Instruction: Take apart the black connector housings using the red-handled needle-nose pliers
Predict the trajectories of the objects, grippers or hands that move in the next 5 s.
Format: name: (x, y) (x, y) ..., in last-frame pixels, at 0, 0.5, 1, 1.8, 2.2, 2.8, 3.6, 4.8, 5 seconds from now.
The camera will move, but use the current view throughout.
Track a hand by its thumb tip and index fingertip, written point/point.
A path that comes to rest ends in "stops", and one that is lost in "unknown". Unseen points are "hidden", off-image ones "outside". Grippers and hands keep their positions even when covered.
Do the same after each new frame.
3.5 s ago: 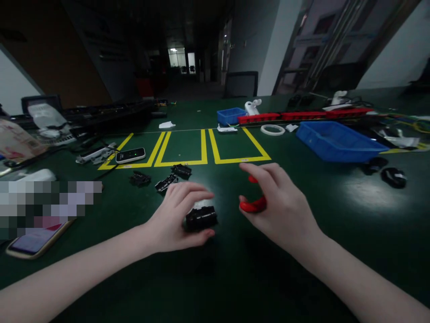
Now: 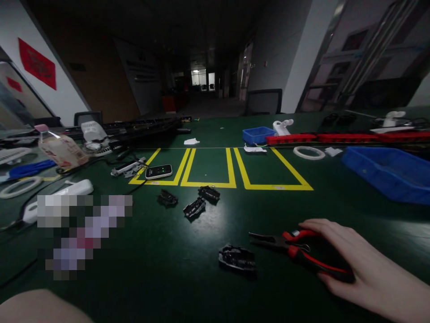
red-handled needle-nose pliers: (293, 246) (291, 229) (268, 232) (271, 249) (271, 253) (270, 255) (269, 253) stops
black connector housing: (237, 259) (239, 261) (230, 253) (227, 256) (228, 255) (229, 257) (230, 256) stops
right hand: (322, 267)/(302, 227) (295, 233)/(286, 216) (279, 233)/(259, 216) (282, 249)/(261, 233) (280, 251)/(261, 238) (278, 254)/(260, 242) (276, 249)/(262, 245) (278, 249)/(259, 237) (278, 249)/(260, 238)

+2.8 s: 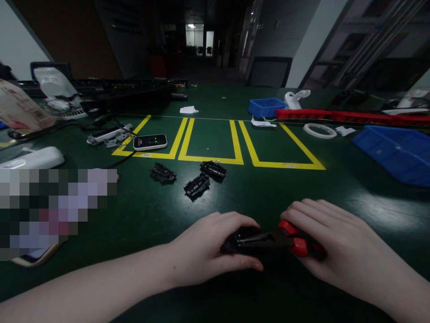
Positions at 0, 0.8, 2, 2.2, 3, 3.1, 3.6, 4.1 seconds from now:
red-handled needle-nose pliers: (292, 240) (289, 237) (285, 234) (286, 235) (287, 236) (287, 236) (289, 239) (289, 239)
left hand: (263, 271)/(261, 232) (263, 269)/(259, 235) (261, 261)/(259, 231) (262, 263)/(259, 232) (261, 262)/(260, 231) (261, 262)/(260, 231) (262, 266)/(261, 231) (248, 232)/(262, 232)

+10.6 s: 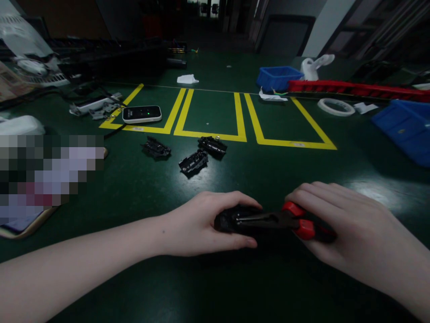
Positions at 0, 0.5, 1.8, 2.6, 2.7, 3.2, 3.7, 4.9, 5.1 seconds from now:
red-handled needle-nose pliers: (298, 221) (297, 219) (292, 211) (293, 216) (293, 215) (299, 213) (298, 214) (299, 217) (294, 219)
left hand: (258, 251)/(265, 212) (259, 246)/(267, 210) (256, 242)/(263, 201) (258, 245)/(264, 206) (258, 243)/(265, 206) (260, 244)/(265, 204) (262, 243)/(265, 205) (259, 247)/(264, 202) (259, 246)/(265, 204)
right hand: (304, 220)/(288, 212) (307, 220)/(290, 211) (308, 208)/(288, 191) (306, 206)/(288, 200) (303, 206)/(286, 202) (309, 201)/(292, 199) (312, 202)/(292, 199) (307, 204)/(292, 204) (304, 207)/(290, 206)

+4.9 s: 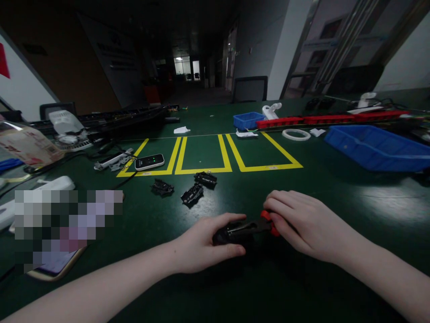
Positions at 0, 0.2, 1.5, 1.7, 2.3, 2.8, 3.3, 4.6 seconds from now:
left hand: (246, 253)/(247, 218) (245, 253)/(248, 220) (237, 248)/(249, 224) (236, 254)/(249, 225) (241, 257)/(251, 227) (240, 253)/(249, 226) (243, 256)/(250, 224) (242, 254)/(248, 223)

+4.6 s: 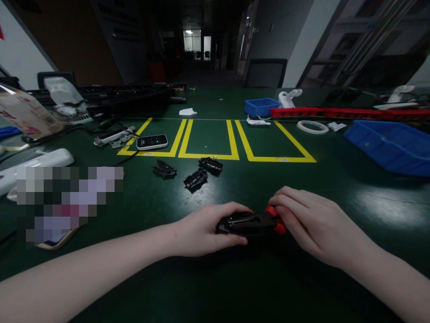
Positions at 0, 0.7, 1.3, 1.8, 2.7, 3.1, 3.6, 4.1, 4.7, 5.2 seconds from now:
red-handled needle-nose pliers: (275, 221) (278, 218) (276, 219) (279, 216) (276, 219) (278, 217) (278, 214) (280, 213) (275, 218) (276, 217)
left hand: (247, 245)/(256, 214) (251, 249)/(256, 216) (250, 247)/(255, 215) (249, 244)/(254, 213) (249, 243)/(255, 214) (250, 242)/(254, 212) (248, 234)/(249, 208) (250, 236)/(251, 209) (249, 243)/(254, 215) (252, 243)/(255, 212)
right hand: (277, 207)/(271, 210) (281, 203)/(275, 206) (278, 204)/(273, 204) (285, 204)/(278, 203) (282, 205)/(277, 207) (283, 204)/(279, 206) (281, 201)/(278, 203) (285, 201)/(279, 199) (278, 206)/(274, 207) (280, 203)/(275, 206)

